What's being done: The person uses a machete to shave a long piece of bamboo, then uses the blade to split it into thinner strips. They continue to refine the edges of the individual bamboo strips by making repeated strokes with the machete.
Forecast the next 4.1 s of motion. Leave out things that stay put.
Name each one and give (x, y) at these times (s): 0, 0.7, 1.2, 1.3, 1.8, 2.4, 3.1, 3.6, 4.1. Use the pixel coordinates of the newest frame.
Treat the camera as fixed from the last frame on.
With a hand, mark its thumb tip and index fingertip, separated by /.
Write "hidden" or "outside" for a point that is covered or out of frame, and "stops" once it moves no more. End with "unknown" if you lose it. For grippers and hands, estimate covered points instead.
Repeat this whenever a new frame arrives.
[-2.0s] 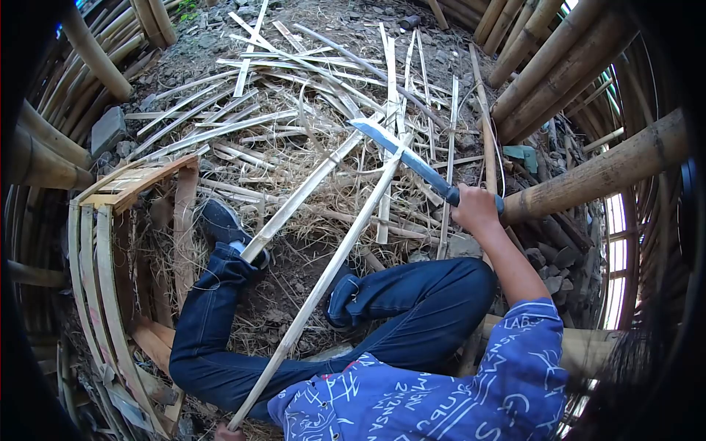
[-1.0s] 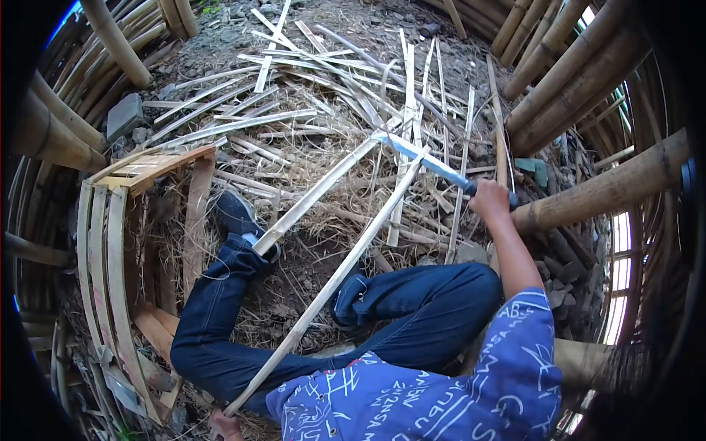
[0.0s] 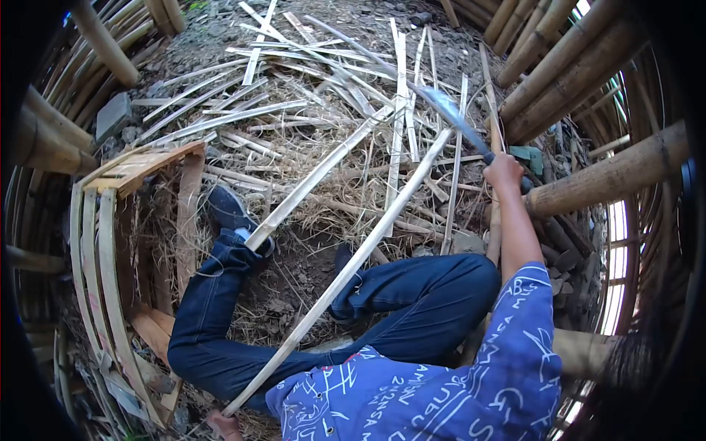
machete with dark handle: (463, 128) (483, 162) (425, 150) (400, 155) (277, 239) (222, 295) (225, 285) (236, 265) (258, 263)
long pale bamboo strip: (344, 276) (245, 205) (242, 202) (250, 202) (275, 236) (258, 284) (249, 299) (252, 227) (265, 204)
left hand: (233, 412)/(229, 413) (224, 376)/(221, 386) (208, 353)/(213, 365) (209, 346)/(211, 359) (256, 345)/(254, 348) (268, 384)/(265, 355) (250, 382)/(260, 376) (262, 359)/(265, 355) (259, 325)/(247, 328)
right hand: (490, 168)/(494, 165) (473, 188)/(475, 190) (443, 192)/(447, 190) (431, 199)/(435, 196) (309, 306)/(316, 304) (282, 343)/(291, 340) (284, 340)/(297, 339) (294, 333)/(306, 331) (303, 319)/(313, 317)

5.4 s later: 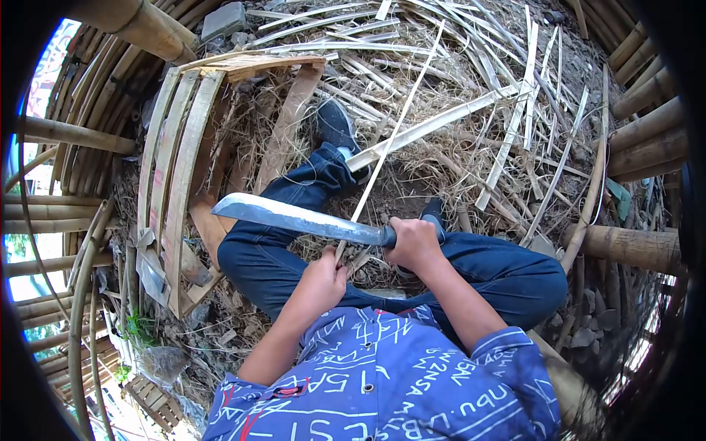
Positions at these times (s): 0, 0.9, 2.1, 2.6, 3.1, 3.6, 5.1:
machete with dark handle: (320, 225) (399, 146) (398, 147) (329, 210) (388, 141) (428, 114) (481, 102)
long pale bamboo strip: (390, 141) (381, 163) (384, 169) (379, 161) (372, 171) (372, 182) (370, 237)
left hand: (345, 265)/(337, 258) (336, 286)/(325, 284) (331, 283)/(320, 287) (329, 279)/(320, 283) (322, 291)/(313, 294) (316, 308)/(308, 311) (259, 354)/(250, 353)
right hand: (389, 242)/(397, 232) (436, 199)/(441, 194) (445, 193)/(447, 186) (399, 235)/(401, 224) (438, 172)/(444, 163) (454, 164)/(459, 162) (506, 151)/(513, 150)

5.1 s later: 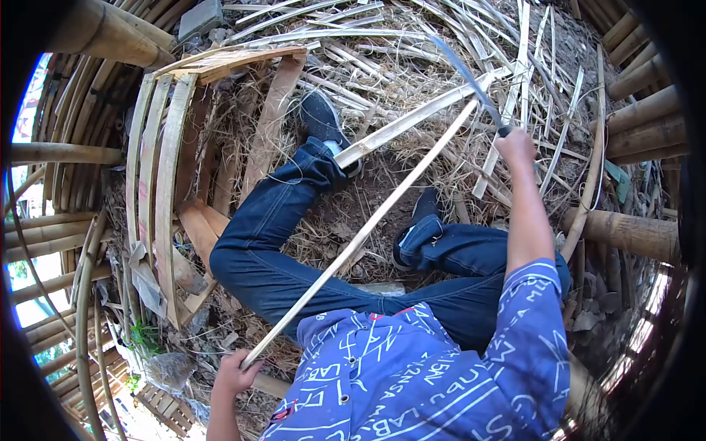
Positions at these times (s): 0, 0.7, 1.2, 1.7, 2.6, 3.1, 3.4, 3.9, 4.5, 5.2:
machete with dark handle: (474, 86) (573, 115) (377, 130) (308, 256) (352, 199) (364, 176) (444, 118) (333, 186) (469, 112) (356, 172)
long pale bamboo strip: (364, 234) (319, 175) (378, 159) (387, 159) (379, 176) (385, 187) (373, 186) (376, 157) (389, 190) (382, 169)
left hand: (261, 361)/(251, 361) (236, 351)/(229, 354) (297, 299)/(284, 301) (324, 296)/(311, 295) (309, 307)/(296, 314) (299, 321)/(286, 329) (294, 324)/(281, 331) (301, 295)/(286, 303) (300, 321)/(285, 325) (320, 296)/(309, 296)
right hand: (503, 138)/(510, 135) (574, 146)/(578, 148) (438, 211)/(437, 200) (377, 272)/(380, 260) (418, 218)/(421, 208) (434, 191)/(438, 180) (471, 170)/(476, 166) (402, 230)/(406, 218) (487, 165)/(491, 162) (412, 215)/(416, 204)

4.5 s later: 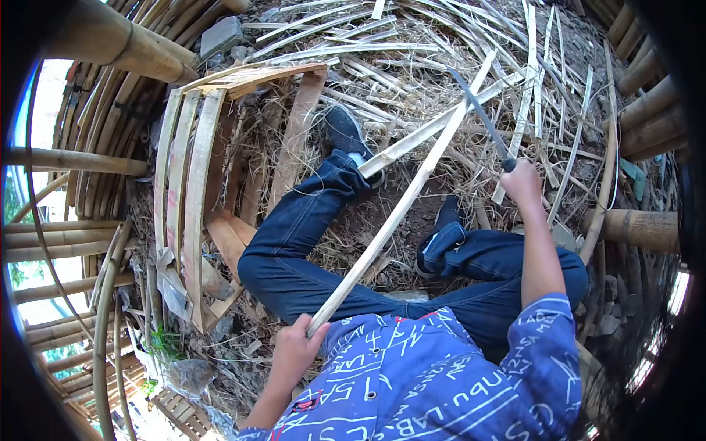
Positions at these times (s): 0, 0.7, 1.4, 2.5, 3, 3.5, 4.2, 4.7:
machete with dark handle: (483, 119) (379, 180) (460, 128) (408, 156) (348, 231) (397, 164) (398, 164) (425, 153)
long pale bamboo strip: (410, 196) (404, 177) (407, 195) (405, 185) (407, 172) (401, 178) (395, 189) (387, 197)
left hand: (326, 322)/(310, 327) (346, 298)/(335, 298) (342, 322)/(332, 320) (350, 307)/(344, 299) (358, 293)/(346, 289) (345, 297)/(334, 298) (328, 314)/(318, 317) (310, 323)/(300, 324)
right hand: (503, 170)/(507, 166) (434, 220)/(437, 210) (494, 178)/(500, 175) (460, 196)/(463, 186) (419, 244)/(421, 233) (452, 198)/(455, 189) (455, 187)/(458, 178) (473, 182)/(477, 175)

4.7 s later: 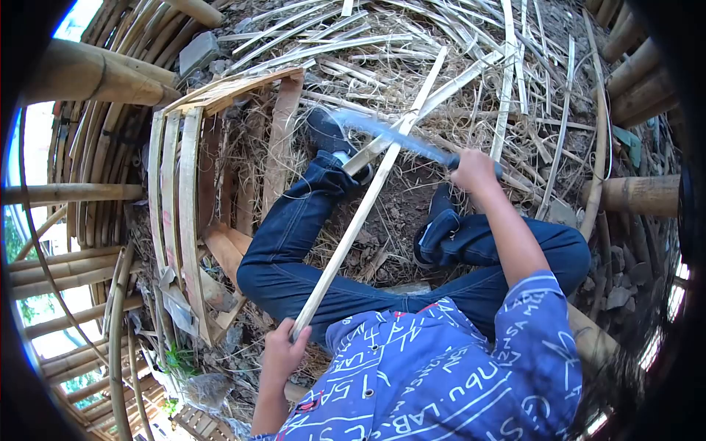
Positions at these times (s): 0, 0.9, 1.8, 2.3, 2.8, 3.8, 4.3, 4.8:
machete with dark handle: (408, 143) (483, 84) (418, 106) (429, 100) (479, 77) (490, 83) (586, 107) (573, 105)
long pale bamboo strip: (373, 193) (390, 191) (382, 161) (393, 173) (405, 180) (412, 168) (394, 156) (321, 99)
left hand: (309, 326)/(301, 328) (280, 338)/(267, 339) (283, 322)/(273, 325) (276, 331)/(265, 334) (283, 337)/(266, 337) (256, 331)/(243, 336) (246, 328)/(235, 335) (244, 303)/(235, 315)
right hand: (461, 167)/(464, 159) (519, 141)/(522, 137) (489, 153)/(492, 144) (504, 145)/(507, 138) (526, 129)/(532, 123) (553, 135)/(559, 128) (585, 138)/(586, 141) (567, 131)/(570, 137)

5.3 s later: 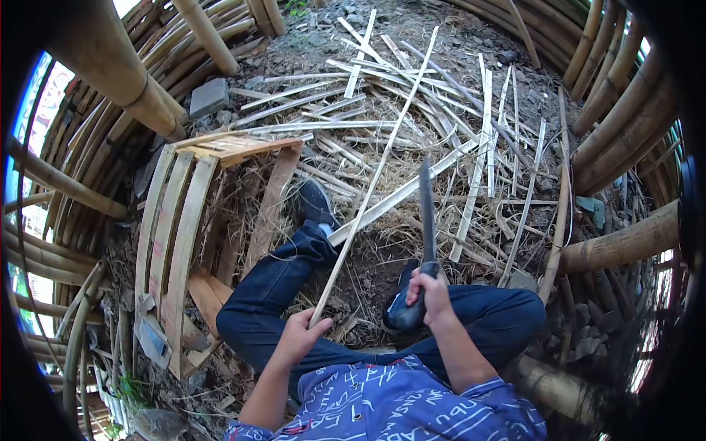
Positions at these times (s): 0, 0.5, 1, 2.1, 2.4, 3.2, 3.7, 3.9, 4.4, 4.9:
machete with dark handle: (427, 232) (405, 243) (422, 244) (353, 224) (342, 238) (340, 256) (332, 261) (318, 272) (323, 285) (364, 244)
long pale bamboo strip: (375, 181) (364, 193) (387, 173) (396, 178) (387, 200) (378, 226) (388, 238) (395, 231) (395, 238) (407, 235)
left hand: (329, 319)/(320, 326) (351, 316)/(336, 324) (353, 313)/(340, 320) (351, 319)/(342, 318) (361, 328)/(346, 326) (329, 336)/(315, 320) (348, 338)/(345, 331) (356, 338)/(345, 335) stops
right hand: (413, 275)/(417, 272) (392, 292)/(397, 289) (404, 291)/(410, 288) (394, 305)/(400, 300) (386, 311)/(392, 303) (381, 317)/(386, 309) (372, 322)/(380, 316) (368, 326)/(374, 317) (374, 330)/(379, 319) (418, 279)/(424, 276)

